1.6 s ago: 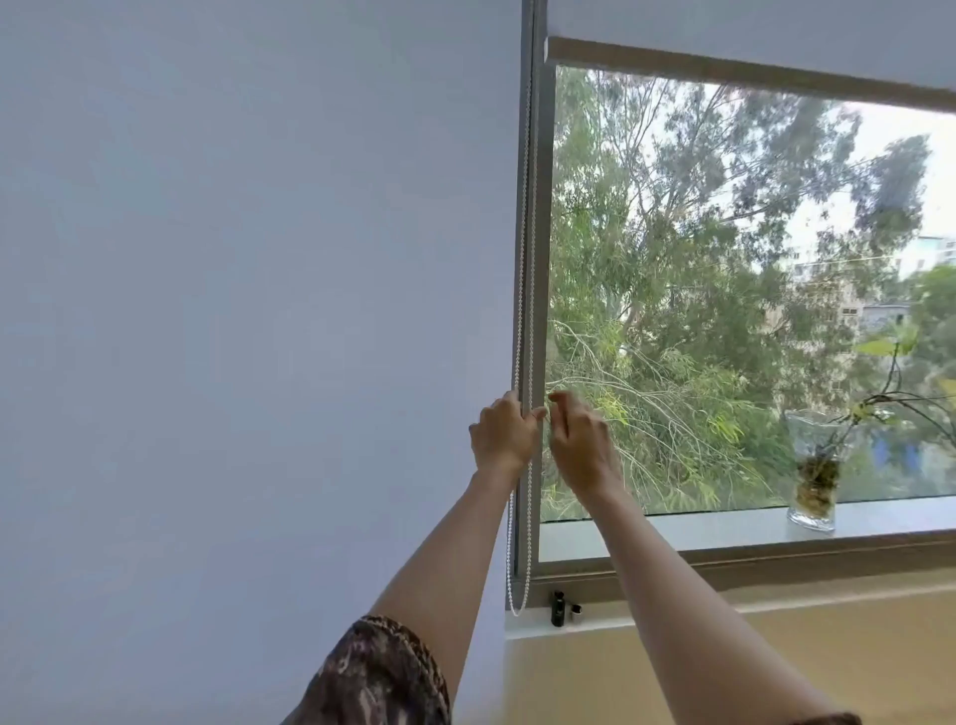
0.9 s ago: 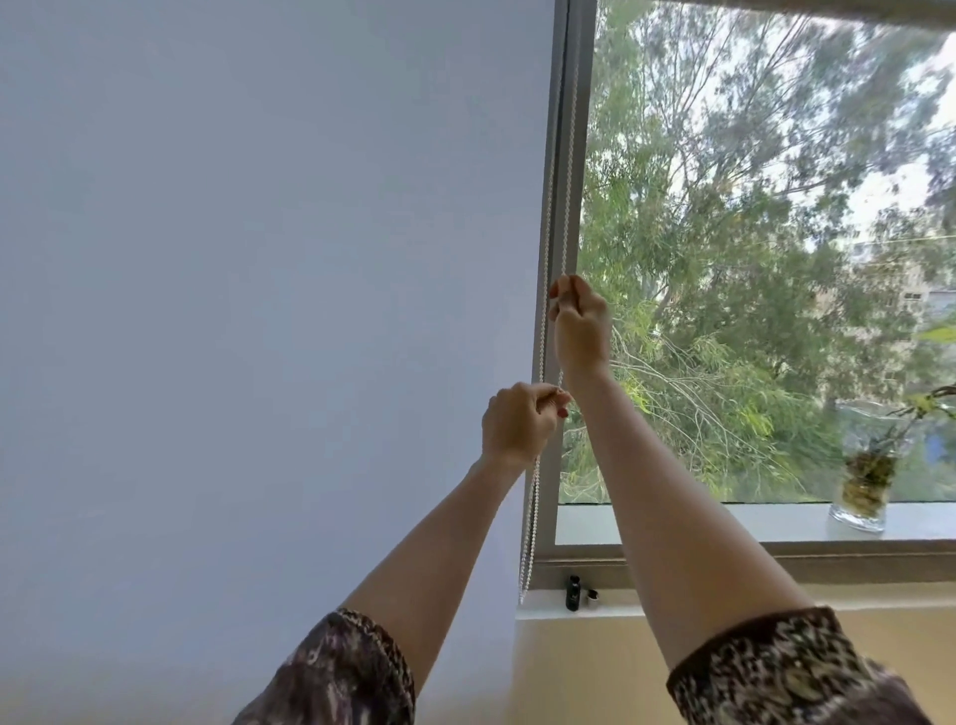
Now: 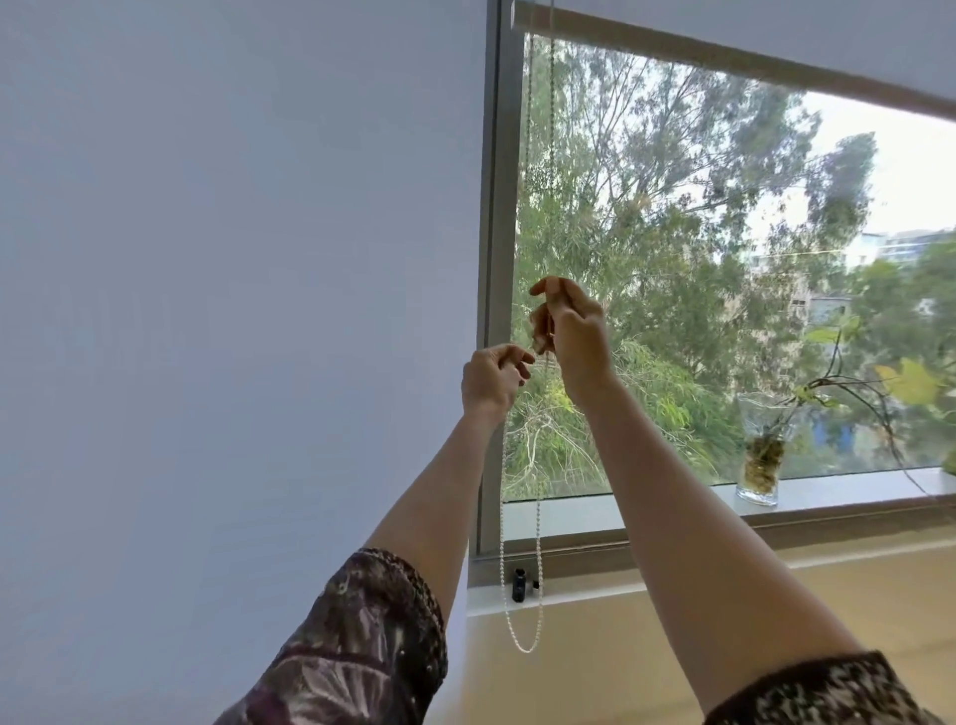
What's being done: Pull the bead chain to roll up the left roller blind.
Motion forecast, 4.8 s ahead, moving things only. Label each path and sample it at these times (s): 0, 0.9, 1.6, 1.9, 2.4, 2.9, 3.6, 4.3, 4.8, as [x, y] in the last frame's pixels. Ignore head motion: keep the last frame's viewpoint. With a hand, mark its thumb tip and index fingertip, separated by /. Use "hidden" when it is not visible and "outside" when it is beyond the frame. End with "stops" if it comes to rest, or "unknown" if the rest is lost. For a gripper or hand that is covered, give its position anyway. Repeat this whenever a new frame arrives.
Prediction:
white bead chain loop: [541, 341] [511, 361] [504, 397] [507, 384] [494, 394] [538, 374] [529, 282] [480, 325] [455, 314]
grey roller blind: [239, 359] [148, 376] outside outside outside outside outside outside outside
left hand: [515, 355]/[532, 363] [495, 421]/[509, 424] [529, 397]/[528, 392] [506, 407]/[505, 395] [515, 438]/[537, 442] [533, 557]/[559, 569] [528, 338]/[554, 340] [438, 475]/[483, 494] [457, 658]/[497, 691]
right hand: [551, 290]/[528, 297] [518, 333]/[500, 332] [514, 442]/[494, 435] [517, 495]/[494, 485] [533, 557]/[507, 551] [552, 319]/[520, 326] [531, 531]/[505, 556] [521, 292]/[478, 315] [491, 234]/[444, 226]

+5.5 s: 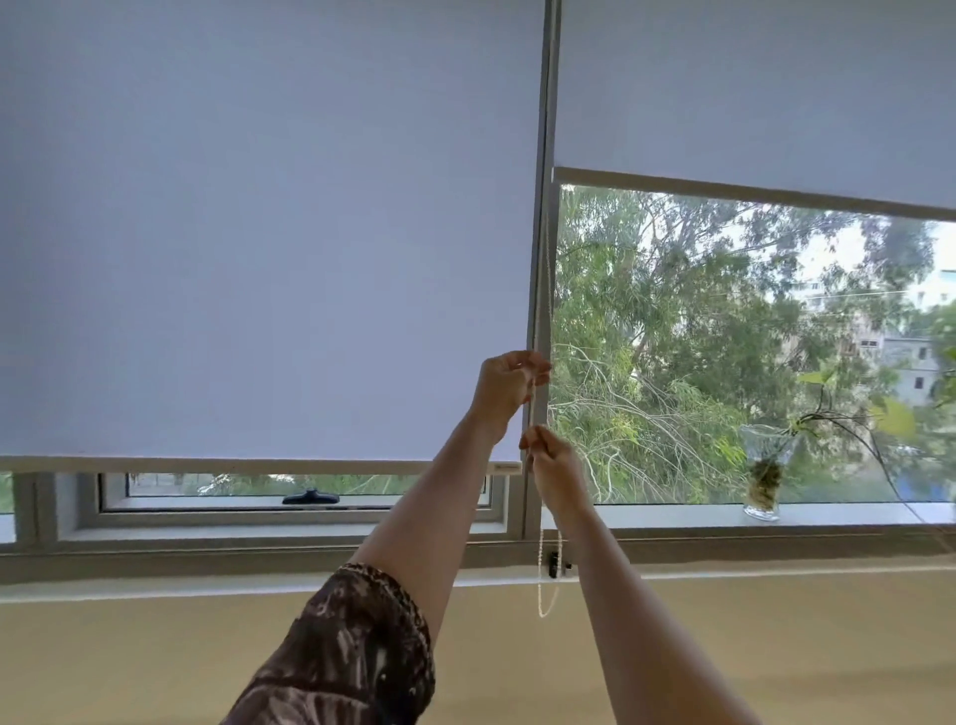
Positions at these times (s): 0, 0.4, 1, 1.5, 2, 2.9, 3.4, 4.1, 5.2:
white bead chain loop: [544, 336] [546, 339] [533, 347] [545, 341] [534, 356] [536, 348] [541, 333] [538, 333] [517, 298]
grey roller blind: [266, 236] [273, 227] [255, 209] [282, 189] [273, 197] [261, 167] [272, 134] [263, 122] outside
left hand: [534, 369]/[548, 365] [526, 399]/[540, 398] [531, 490]/[539, 487] [540, 361]/[548, 364] [523, 403]/[536, 400] [509, 450]/[519, 441] [547, 336]/[551, 340] [531, 361]/[542, 359] [505, 345]/[518, 347]
right hand: [535, 445]/[519, 454] [539, 450]/[522, 452] [542, 363]/[525, 365] [540, 424]/[525, 432] [535, 437]/[520, 437] [544, 357]/[525, 359] [531, 461]/[514, 468] [551, 405]/[536, 411] [495, 418]/[476, 425]

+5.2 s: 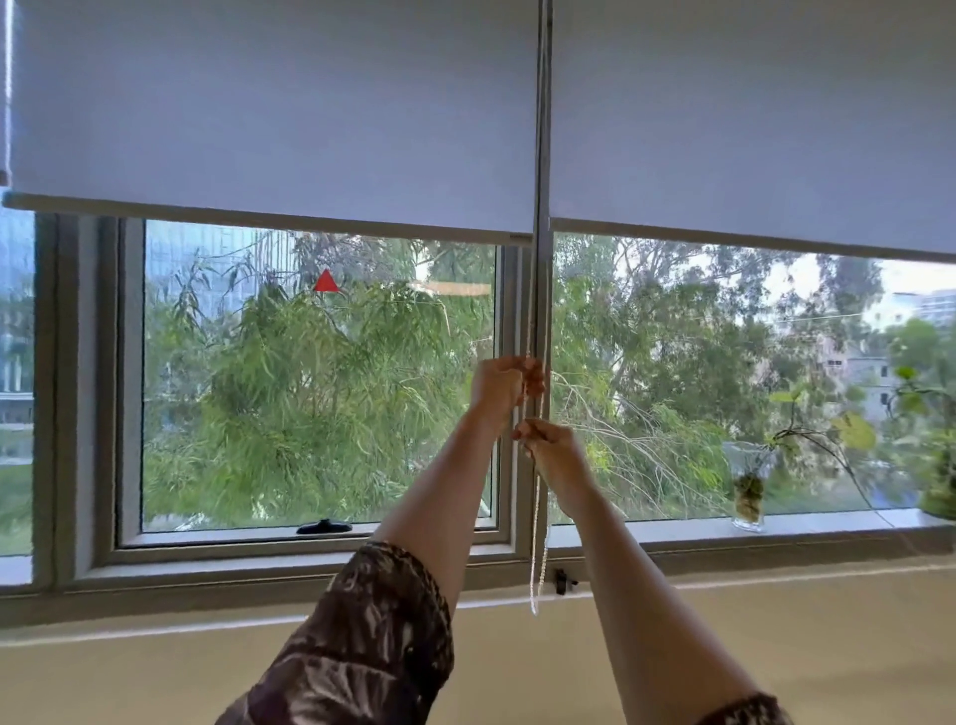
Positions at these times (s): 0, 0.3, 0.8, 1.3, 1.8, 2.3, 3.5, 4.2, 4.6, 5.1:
white bead chain loop: [536, 336] [519, 341] [555, 302] [569, 323] [596, 334] [612, 320] [602, 340] [614, 305] [605, 310] [605, 323]
grey roller blind: [272, 114] [252, 99] outside outside outside outside outside outside outside outside
left hand: [527, 375]/[537, 376] [513, 390]/[525, 386] [564, 436]/[575, 434] [572, 365]/[582, 361] [583, 481]/[609, 470] [578, 437]/[589, 439] [644, 519]/[652, 510] [597, 428]/[613, 410] [620, 544]/[645, 531] [604, 459]/[609, 472]
right hand: [522, 436]/[507, 442] [525, 424]/[513, 430] [559, 334]/[539, 340] [573, 443]/[557, 463] [618, 398]/[595, 412] [616, 415]/[602, 426] [635, 447]/[611, 453] [607, 567]/[599, 591] [614, 442]/[597, 464] [613, 454]/[600, 471]

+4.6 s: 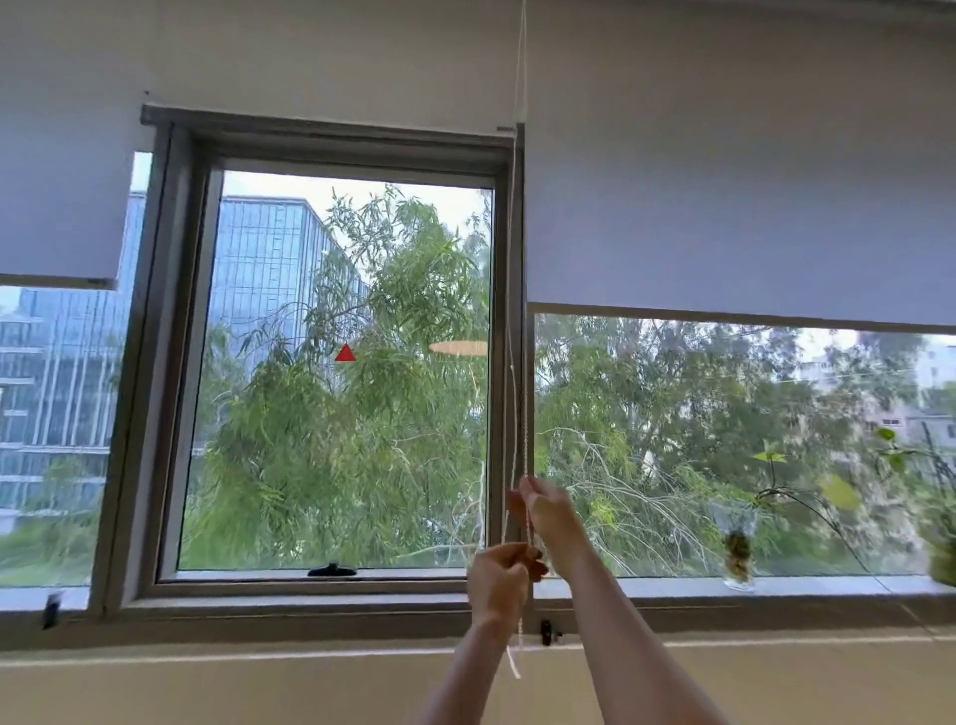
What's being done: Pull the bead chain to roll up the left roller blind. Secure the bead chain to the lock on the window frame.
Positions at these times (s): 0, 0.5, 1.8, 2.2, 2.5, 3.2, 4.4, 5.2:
white bead chain loop: [518, 389] [517, 399] [508, 387] [515, 425] [508, 447] [502, 467] [528, 496] [533, 508]
grey roller blind: [332, 63] [336, 108] [352, 133] hidden hidden hidden hidden hidden
left hand: [528, 568]/[544, 557] [514, 500]/[522, 510] [506, 465]/[514, 450] [510, 514]/[522, 491] [508, 576]/[517, 562] [493, 617]/[502, 615] [518, 607]/[522, 605] [529, 598]/[531, 599]
right hand: [520, 486]/[509, 503] [522, 496]/[508, 508] [523, 432]/[512, 428] [512, 471]/[506, 471] [508, 540]/[503, 543] [491, 591]/[487, 594] [526, 605]/[523, 605] [536, 624]/[530, 621]

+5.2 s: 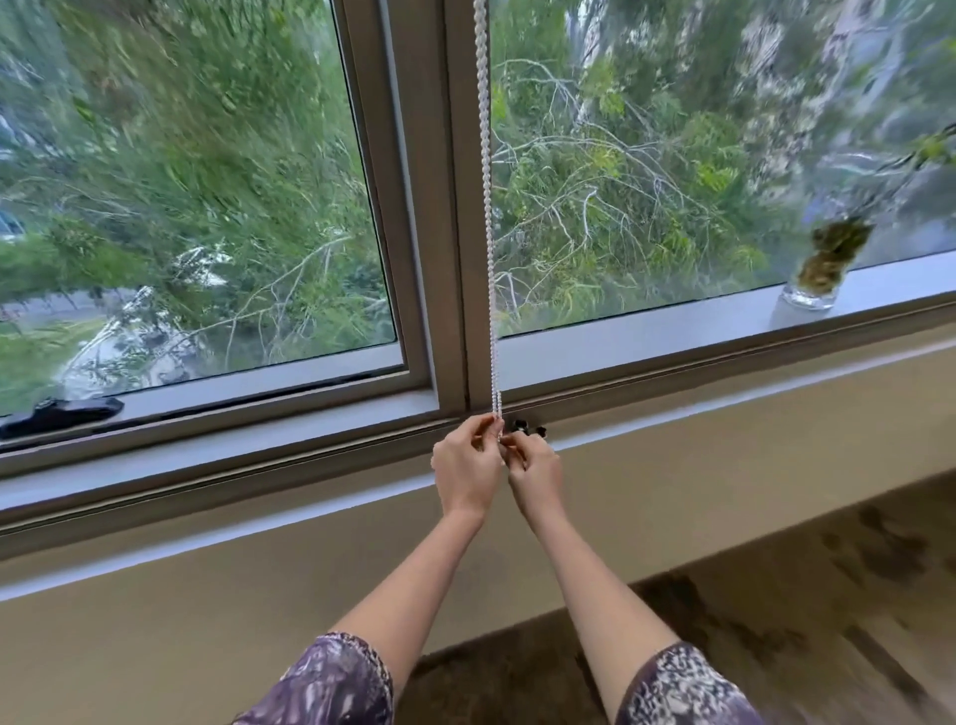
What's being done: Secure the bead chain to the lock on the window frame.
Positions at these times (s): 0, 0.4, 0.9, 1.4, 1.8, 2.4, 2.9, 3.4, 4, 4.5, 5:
white bead chain loop: [488, 224] [480, 242] [490, 263] [482, 274] [477, 269] [484, 279] [477, 283] [480, 284] [502, 279] [531, 268] [520, 266]
small black and silver lock cap: [539, 432] [539, 432] [539, 432] [541, 431] [520, 413] [493, 431] [483, 449] [482, 449] [499, 448] [516, 441] [508, 433]
left hand: [496, 423]/[498, 420] [469, 424]/[478, 422] [477, 437]/[489, 433] [470, 434]/[483, 428] [473, 428]/[479, 428] [479, 456]/[491, 456] [470, 470]/[483, 469] [483, 472]/[481, 448] [510, 463]/[501, 448] [505, 450]/[507, 429] [492, 438]/[495, 432]
right hand: [508, 452]/[497, 448] [506, 434]/[494, 423] [548, 439]/[543, 422] [543, 439]/[541, 429] [505, 421]/[511, 407] [490, 441]/[484, 420] [484, 457]/[477, 442] [478, 460]/[482, 444] [505, 442]/[509, 425] [513, 448]/[510, 437] [510, 443]/[505, 429]

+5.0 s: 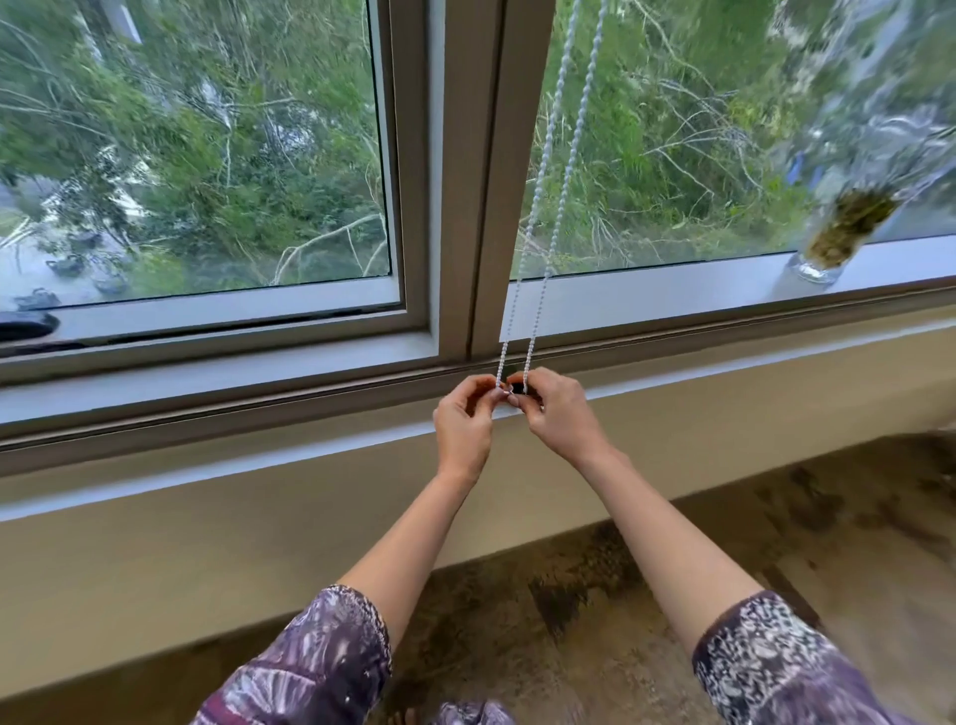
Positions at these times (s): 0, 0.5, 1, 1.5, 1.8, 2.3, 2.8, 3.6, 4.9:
white bead chain loop: [550, 202] [588, 197] [596, 200] [590, 200] [557, 225] [526, 248] [521, 258] [502, 264] [512, 237]
small black and silver lock cap: [514, 389] [542, 386] [551, 371] [542, 381] [518, 392] [494, 414] [490, 426] [475, 428] [474, 419]
black cylindrical lock body: [516, 393] [516, 393] [517, 388] [508, 401] [490, 413] [469, 429] [466, 438] stops
left hand: [497, 393]/[502, 387] [507, 403]/[500, 392] [528, 391]/[507, 381] [523, 403]/[514, 388] [505, 417]/[494, 404] [489, 431]/[473, 419] [481, 445]/[473, 427] [470, 445]/[470, 425] [464, 448]/[466, 423]
right hand: [516, 399]/[511, 383] [534, 398]/[536, 384] [546, 382]/[546, 368] [536, 395]/[536, 379] [511, 408]/[511, 388] [495, 427]/[487, 404] [491, 440]/[482, 415] [476, 438]/[469, 422] [470, 433]/[463, 418]

